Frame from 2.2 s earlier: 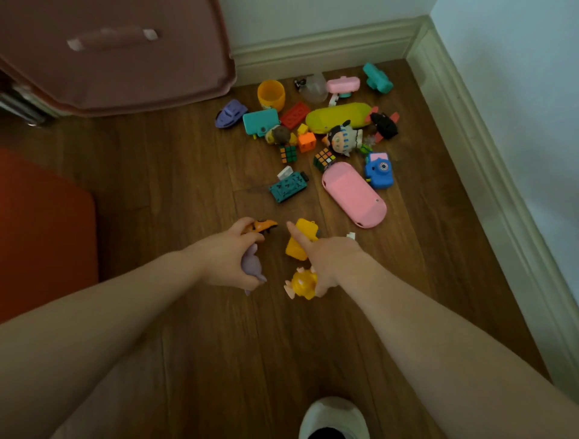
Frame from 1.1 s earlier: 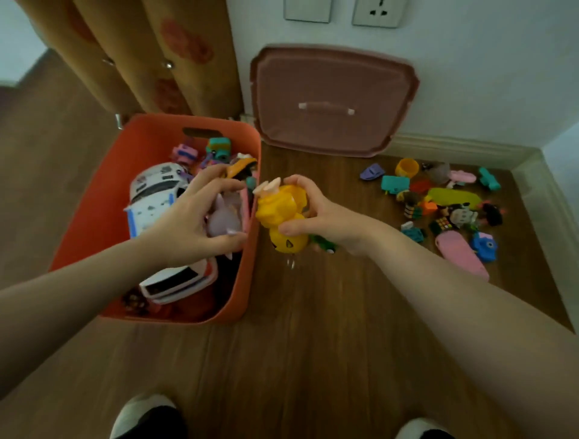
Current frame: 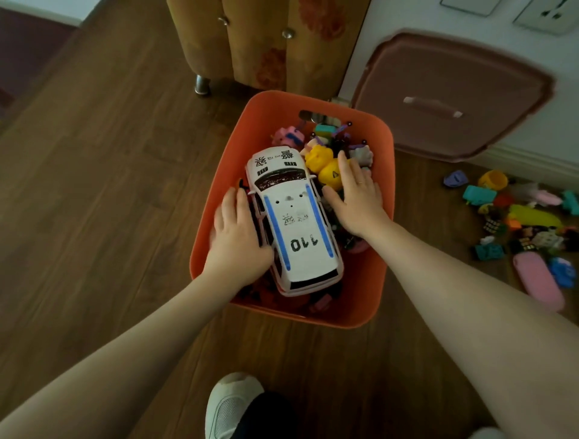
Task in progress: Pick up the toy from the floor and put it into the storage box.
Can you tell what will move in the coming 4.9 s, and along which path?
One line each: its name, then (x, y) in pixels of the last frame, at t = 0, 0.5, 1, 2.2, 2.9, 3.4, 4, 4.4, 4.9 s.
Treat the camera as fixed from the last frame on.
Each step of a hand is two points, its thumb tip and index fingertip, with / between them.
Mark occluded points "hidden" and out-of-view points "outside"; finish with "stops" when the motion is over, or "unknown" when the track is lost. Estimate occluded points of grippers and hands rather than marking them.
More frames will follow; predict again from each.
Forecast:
lilac toy with orange piece: (257, 237) (251, 254) stops
dark teal brick vehicle: (489, 251) (489, 251) (489, 251) (492, 255) (480, 257) (452, 281) (488, 225) (301, 218) (287, 239)
large pink oval toy: (538, 280) (538, 280) (538, 280) (522, 264) (514, 267) (499, 284) (486, 238) (357, 186) (356, 190)
left hand: (278, 241)/(244, 182) (449, 232)/(454, 207) (505, 269)/(507, 243) (492, 260)/(488, 238) (482, 265)/(477, 243) (465, 291)/(451, 269) (488, 233)/(481, 199) (313, 220)/(288, 193) (265, 243)/(238, 205)
right hand: (325, 184)/(341, 149) (413, 233)/(400, 211) (553, 316)/(539, 305) (517, 275)/(532, 249) (503, 257)/(517, 223) (488, 276)/(487, 250) (499, 213)/(491, 210) (371, 153)/(365, 156) (361, 169)/(369, 179)

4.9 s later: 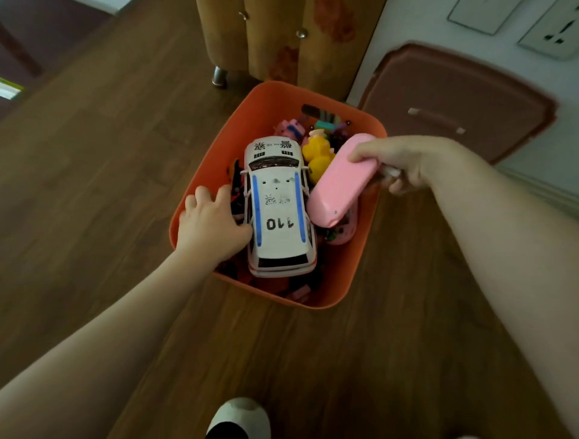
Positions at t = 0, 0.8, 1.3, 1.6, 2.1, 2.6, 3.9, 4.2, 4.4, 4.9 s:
dark teal brick vehicle: (266, 212) (237, 240) hidden hidden hidden hidden hidden hidden hidden hidden
large pink oval toy: (342, 180) (327, 198) stops
teal rectangular toy: (477, 215) (477, 215) (477, 215) (477, 215) (479, 217) (465, 235) (494, 234) (485, 250) (480, 242) (457, 208)
mini puzzle cube with red-green face: (488, 249) (488, 249) (488, 249) (488, 249) (486, 257) (502, 272) (561, 274) (555, 282) (537, 276) (509, 195)
orange block: (507, 248) (507, 248) (507, 248) (507, 248) hidden hidden (553, 295) (549, 303) (530, 297) (496, 226)
brown and yellow figurine: (487, 233) (487, 233) (487, 233) (487, 233) (489, 243) (498, 255) (545, 271) (541, 280) (522, 274) (486, 193)
left hand: (247, 219)/(227, 181) (383, 210)/(387, 185) (506, 241)/(501, 216) (494, 231)/(501, 206) (472, 235)/(498, 224) (468, 246)/(474, 240) (508, 253)/(506, 236) (492, 265)/(491, 256) (473, 286)/(472, 278) (472, 201)/(477, 196)
right hand: (348, 160)/(357, 171) (383, 194)/(378, 172) (536, 263)/(526, 272) (521, 247)/(519, 232) (481, 261)/(484, 240) (489, 274)/(500, 258) (570, 269)/(547, 274) (566, 275)/(543, 282) (547, 270)/(524, 277) (522, 188)/(488, 197)

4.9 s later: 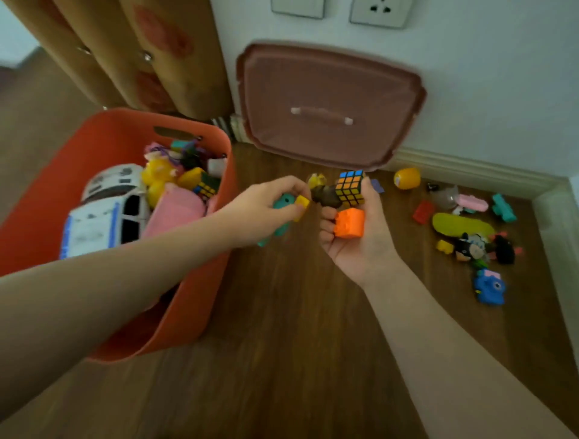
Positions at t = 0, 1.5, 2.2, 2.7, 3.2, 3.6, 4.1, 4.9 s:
teal rectangular toy: (281, 215) (56, 244) stops
mini puzzle cube with red-green face: (350, 187) hidden (191, 221) stops
orange block: (349, 224) (179, 254) stops
brown and yellow figurine: (323, 190) (209, 182) stops
yellow handheld water game: (462, 226) (462, 226) (462, 226) (462, 226) (461, 228) (441, 245) (419, 274) (258, 181)
black and white striped doll: (471, 247) (471, 247) (471, 247) (452, 266) (458, 290) (463, 311) (470, 340) (302, 219)
black and red figure: (504, 249) (504, 249) (504, 249) (504, 249) (507, 249) (496, 269) (475, 296) (281, 201)
left hand: (306, 202)/(312, 196) (115, 221)/(111, 177) (385, 239)/(391, 223) (420, 262)/(429, 238) (444, 258)/(459, 226) (416, 259)/(441, 227) (397, 284)/(409, 251) (265, 176)/(263, 171)
right hand: (359, 177)/(324, 195) (150, 210)/(174, 171) (427, 260)/(444, 250) (444, 270)/(450, 252) (507, 252)/(525, 248) (470, 280)/(471, 251) (462, 299)/(467, 286) (291, 182)/(275, 183)

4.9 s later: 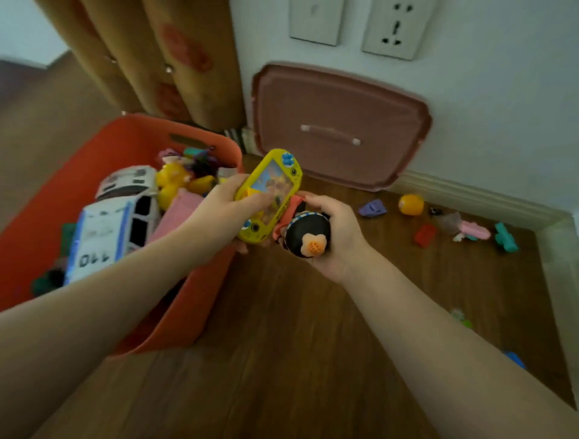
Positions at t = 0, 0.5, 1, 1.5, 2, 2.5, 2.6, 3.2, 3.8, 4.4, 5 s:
yellow handheld water game: (268, 195) (62, 237) (50, 266) stops
black and white striped doll: (307, 234) (232, 269) (156, 303) (129, 331) (129, 331) (129, 331) hidden hidden hidden hidden hidden
black and red figure: (288, 215) (247, 235) (207, 255) (166, 275) hidden hidden hidden hidden hidden hidden hidden
blue toy camera: (514, 360) (514, 360) (514, 360) (514, 360) (514, 360) (514, 360) (514, 360) (514, 360) (521, 344) (509, 341) (287, 252)
small green brick: (465, 321) (465, 321) (465, 321) (465, 321) (465, 321) (465, 321) (465, 321) (465, 321) hidden hidden (220, 279)
left hand: (275, 190)/(273, 185) (42, 235)/(56, 230) (105, 273)/(126, 229) (144, 330)/(121, 230) (121, 310)/(123, 226) (192, 280)/(217, 235) (250, 281)/(275, 248) (445, 324)/(463, 302) (459, 330)/(477, 312) (415, 323)/(413, 317) (239, 290)/(238, 284)
right hand: (299, 198)/(284, 197) (125, 212)/(144, 190) (126, 271)/(137, 246) (134, 288)/(137, 245) (158, 303)/(165, 301) (234, 236)/(230, 243) (296, 256)/(289, 259) (492, 356)/(502, 337) (512, 324)/(507, 325) (513, 322)/(487, 321) (279, 208)/(261, 236)

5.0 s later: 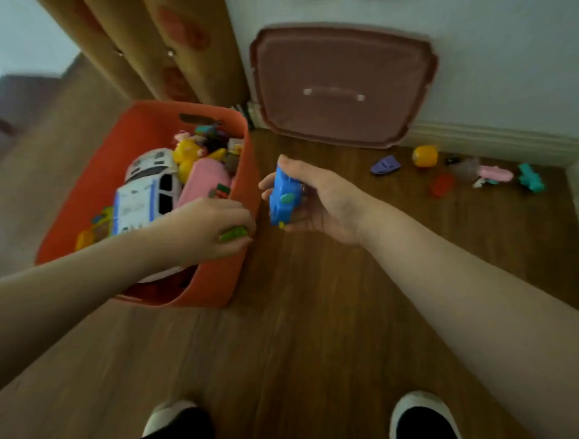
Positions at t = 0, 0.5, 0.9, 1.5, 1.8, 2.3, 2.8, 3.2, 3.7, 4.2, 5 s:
blue toy camera: (285, 196) (188, 270) (191, 274) hidden hidden hidden hidden hidden hidden (194, 270) (194, 270)
purple toy boat: (385, 166) (385, 166) (385, 166) (385, 166) (385, 166) (388, 163) (391, 161) (380, 169) (370, 178) (236, 141) (89, 193)
yellow-orange cup: (425, 156) (425, 156) (425, 156) (425, 156) (425, 156) (427, 154) (385, 157) (373, 178) (356, 208) (232, 170) hidden
flat red brick: (441, 185) (441, 185) (441, 185) (441, 185) (441, 185) (441, 185) (441, 185) (427, 191) (405, 181) (267, 124) (143, 150)
clear plastic toy: (465, 168) (465, 168) (465, 168) (465, 168) (465, 168) hidden hidden hidden (418, 202) (288, 150) (189, 143)
left hand: (250, 239)/(250, 236) (161, 296)/(174, 292) (171, 292)/(181, 287) (365, 174)/(378, 164) (380, 174)/(392, 150) (415, 155)/(439, 146) (394, 164)/(393, 160) (381, 179)/(370, 160) (383, 192)/(374, 193) (260, 162)/(245, 160) (101, 204)/(81, 170)
right hand: (275, 159)/(263, 189) (169, 255)/(197, 253) (189, 257)/(188, 262) (395, 184)/(392, 172) (462, 170)/(464, 154) (439, 168)/(437, 159) (446, 177)/(443, 176) (442, 198)/(421, 173) (401, 186)/(404, 186) (267, 122)/(253, 127) (138, 134)/(148, 115)

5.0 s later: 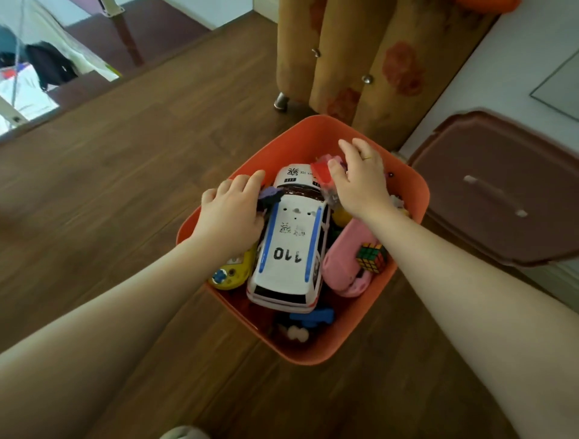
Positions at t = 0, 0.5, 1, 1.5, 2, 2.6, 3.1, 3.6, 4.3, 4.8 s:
purple toy boat: (269, 196) (287, 169) (286, 173) stops
clear plastic toy: (377, 195) (323, 160) hidden hidden hidden hidden hidden hidden hidden hidden
small pink toy camera: outside outside outside outside outside outside (538, 333) (510, 296) (287, 293) (241, 289)
turquoise toy camera: outside outside outside outside outside outside (570, 366) (534, 337) (361, 255) (318, 327)
left hand: (262, 206)/(260, 163) (285, 173)/(287, 145) (320, 177)/(317, 150) (517, 268)/(528, 252) outside outside (546, 338)/(539, 329) (522, 303)/(525, 283) (328, 280)/(315, 285) (303, 246)/(311, 200)
right hand: (332, 158)/(341, 139) (320, 153)/(326, 135) (335, 171)/(335, 156) (534, 261)/(518, 255) outside outside (577, 373)/(577, 356) (528, 306)/(514, 304) (349, 212)/(342, 216) (334, 268)/(330, 221)

